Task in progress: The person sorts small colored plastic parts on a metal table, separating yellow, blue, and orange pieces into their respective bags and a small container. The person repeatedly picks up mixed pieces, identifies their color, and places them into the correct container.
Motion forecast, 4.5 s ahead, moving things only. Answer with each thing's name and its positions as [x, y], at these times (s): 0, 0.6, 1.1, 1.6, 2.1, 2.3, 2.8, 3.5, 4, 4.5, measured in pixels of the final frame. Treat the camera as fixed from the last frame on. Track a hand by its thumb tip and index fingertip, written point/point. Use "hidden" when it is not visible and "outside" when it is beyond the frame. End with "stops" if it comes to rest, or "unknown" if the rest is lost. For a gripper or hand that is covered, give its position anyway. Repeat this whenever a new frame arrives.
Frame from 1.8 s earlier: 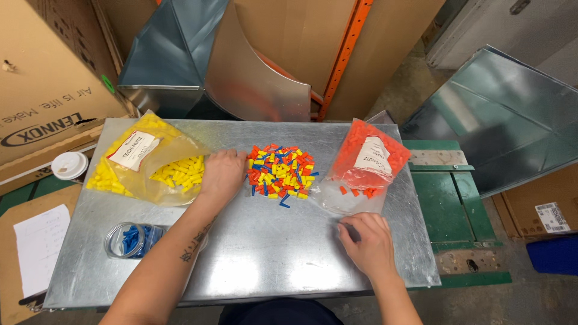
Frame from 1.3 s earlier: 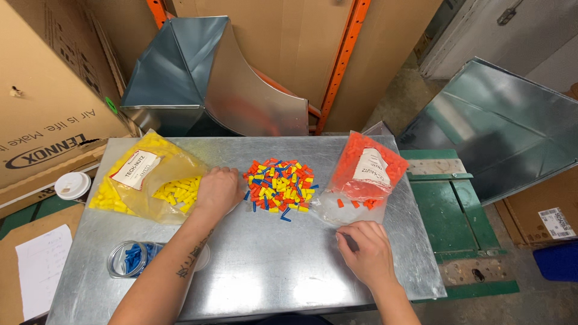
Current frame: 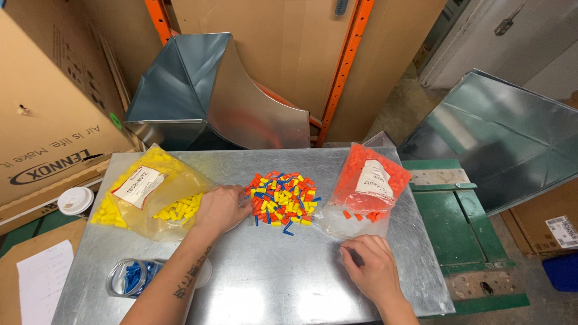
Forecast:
plastic bag of yellow wire nuts: [152, 196] [155, 195] [155, 204] [155, 204] [155, 204] [159, 206] [152, 204] [159, 201] stops
orange wire nut: hidden hidden hidden [292, 245] [348, 223] [344, 217] hidden hidden hidden hidden
blue wire nut: hidden hidden hidden hidden [249, 225] [249, 225] [249, 225] [238, 231] [97, 291] hidden
blue wire nut: [288, 233] [288, 233] [288, 233] [288, 233] [288, 233] [288, 233] [288, 233] [286, 236] [183, 264] hidden
left hand: [253, 200]/[239, 199] [247, 207]/[236, 210] [258, 216]/[251, 213] [287, 249]/[288, 244] [207, 217]/[194, 182] [166, 191]/[159, 185] [204, 182]/[200, 175] [238, 239]/[231, 238] [117, 291]/[113, 293] [189, 298]/[188, 306]
right hand: [343, 249]/[344, 248] [347, 251]/[346, 250] [320, 254]/[320, 252] [291, 261]/[289, 243] [347, 231]/[345, 222] [347, 230]/[348, 218] [316, 254]/[314, 248] [288, 243]/[292, 241] [179, 270]/[181, 265] [180, 266]/[179, 263]

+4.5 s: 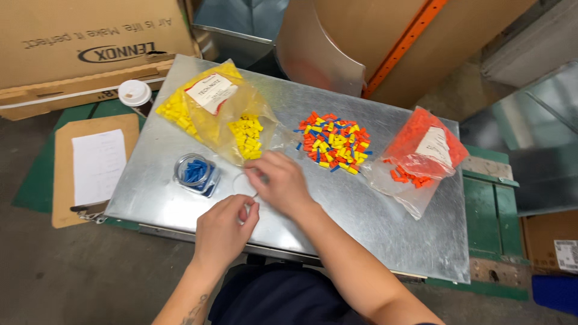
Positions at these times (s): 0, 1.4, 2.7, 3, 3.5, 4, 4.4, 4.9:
blue wire nut: [298, 146] [207, 158] hidden hidden hidden hidden hidden hidden
orange wire nut: hidden hidden hidden hidden hidden [338, 163] [375, 172] [408, 180]
left hand: [251, 202]/[248, 208] [205, 165]/[199, 164] [211, 206]/[204, 226] [256, 199]/[255, 192] [311, 163]/[305, 154] [323, 156]/[317, 151] [373, 162]/[370, 157] [373, 183]/[370, 176]
right hand: [246, 173]/[246, 170] [335, 179]/[333, 175] [198, 177]/[200, 170] [312, 171]/[311, 167] [339, 166]/[343, 161] [336, 165]/[342, 163] [372, 177]/[378, 176] [405, 188]/[409, 187]

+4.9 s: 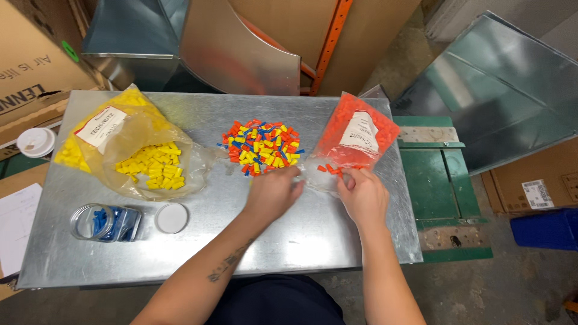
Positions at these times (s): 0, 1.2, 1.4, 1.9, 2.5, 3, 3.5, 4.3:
orange wire nut: hidden [262, 179] [303, 178] hidden hidden hidden hidden hidden
yellow wire nut: hidden hidden hidden hidden [256, 174] [251, 188] hidden hidden
left hand: [301, 185]/[299, 178] [262, 182]/[255, 183] [302, 182]/[298, 178] [267, 197]/[264, 185] [224, 209]/[227, 196] [172, 166]/[175, 162] [218, 221]/[216, 221] [244, 171]/[237, 170]
right hand: [338, 182]/[342, 179] [337, 181]/[341, 176] [336, 189]/[337, 182] [310, 203]/[309, 198] [260, 184]/[262, 177] [256, 195]/[257, 188] [188, 192]/[183, 181] [289, 174]/[287, 169]

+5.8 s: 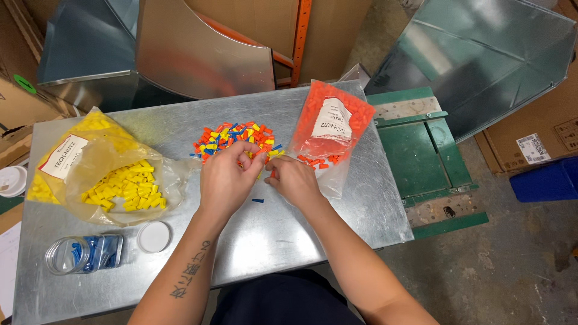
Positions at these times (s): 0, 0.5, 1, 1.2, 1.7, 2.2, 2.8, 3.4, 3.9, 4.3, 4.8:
plastic bag of orange wire nuts: [331, 131] [331, 131] [331, 131] [331, 131] [331, 131] [331, 131] [327, 130] [330, 118] [333, 130] [335, 137] [335, 137]
orange wire nut: [252, 155] [288, 173] hidden hidden hidden hidden hidden hidden hidden hidden hidden
orange wire nut: hidden hidden hidden [226, 175] [224, 188] [260, 186] hidden hidden hidden hidden hidden
orange wire nut: hidden hidden hidden hidden [244, 171] [299, 173] hidden hidden hidden hidden hidden
yellow wire nut: hidden hidden hidden [247, 190] [247, 190] [247, 190] [247, 190] [249, 189] [229, 187] [163, 181] hidden
left hand: [261, 156]/[258, 151] [284, 178]/[283, 171] [273, 197]/[273, 191] [233, 191]/[230, 183] [223, 194]/[221, 191] [255, 190]/[257, 185] [300, 181]/[296, 173] [245, 195]/[247, 187] [225, 197]/[224, 194] [159, 192]/[155, 184] [248, 178]/[243, 176]
right hand: [269, 182]/[269, 172] [301, 186]/[300, 181] [321, 176]/[320, 171] [310, 176]/[307, 168] [244, 175]/[243, 170] [297, 179]/[297, 174] [320, 190]/[321, 181] [329, 149]/[333, 149] [320, 176]/[324, 174] [284, 193]/[284, 192] [261, 184]/[271, 182]

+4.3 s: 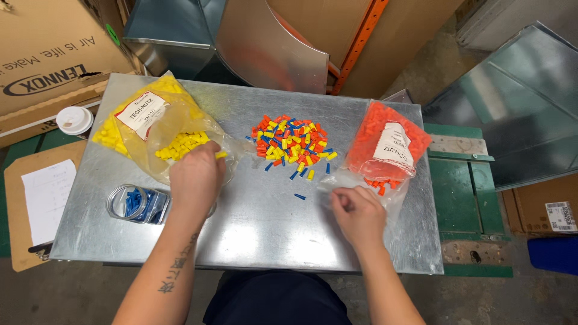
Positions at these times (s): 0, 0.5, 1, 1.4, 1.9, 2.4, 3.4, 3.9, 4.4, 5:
yellow wire nut: [311, 174] [313, 172] [323, 176] [255, 173] [209, 162] hidden hidden hidden hidden hidden
yellow wire nut: hidden hidden hidden [240, 195] [244, 194] [222, 159] hidden hidden hidden hidden
yellow wire nut: hidden [332, 155] [332, 155] [332, 155] [332, 155] [331, 153] [195, 156] hidden hidden hidden
left hand: [218, 163]/[216, 155] [299, 172]/[295, 168] [271, 171]/[264, 168] [205, 176]/[205, 174] [243, 199]/[240, 196] [222, 165]/[219, 163] [221, 245]/[219, 249] [203, 261]/[183, 276] [223, 280]/[207, 285] [224, 222]/[222, 215]
right hand: [335, 195]/[336, 194] [311, 180]/[319, 181] [322, 183]/[328, 179] [258, 176]/[262, 170] [209, 165]/[212, 159] [335, 155]/[334, 148] [194, 160]/[194, 151] [219, 173]/[234, 177] [191, 133]/[193, 143] [251, 183]/[251, 184]

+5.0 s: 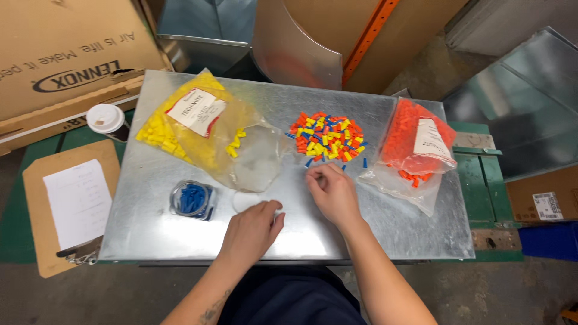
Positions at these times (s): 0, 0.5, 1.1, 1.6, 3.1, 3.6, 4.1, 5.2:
blue wire nut: [340, 192] [339, 193] [301, 199] [200, 192] hidden hidden hidden hidden
blue wire nut: hidden [308, 162] [187, 204] hidden hidden hidden hidden hidden
blue wire nut: [309, 162] [309, 162] [309, 162] [309, 162] [209, 185] hidden hidden hidden
blue wire nut: [365, 162] [365, 162] [365, 162] [365, 162] [352, 157] [190, 193] hidden hidden
blue wire nut: [342, 170] [342, 170] [342, 170] [342, 170] [342, 170] [342, 170] hidden [199, 202]
left hand: [282, 217]/[279, 210] [305, 168]/[302, 167] [188, 210]/[183, 207] [228, 243]/[225, 240] [217, 193]/[209, 189] [186, 229]/[184, 234] [292, 217]/[290, 215] [299, 236]/[294, 237]
right hand: [308, 178]/[307, 179] [348, 203]/[348, 197] [309, 204]/[309, 200] [201, 197]/[204, 191] [354, 163]/[354, 159] [199, 194]/[199, 188] [294, 170]/[291, 167] [209, 207]/[210, 197]

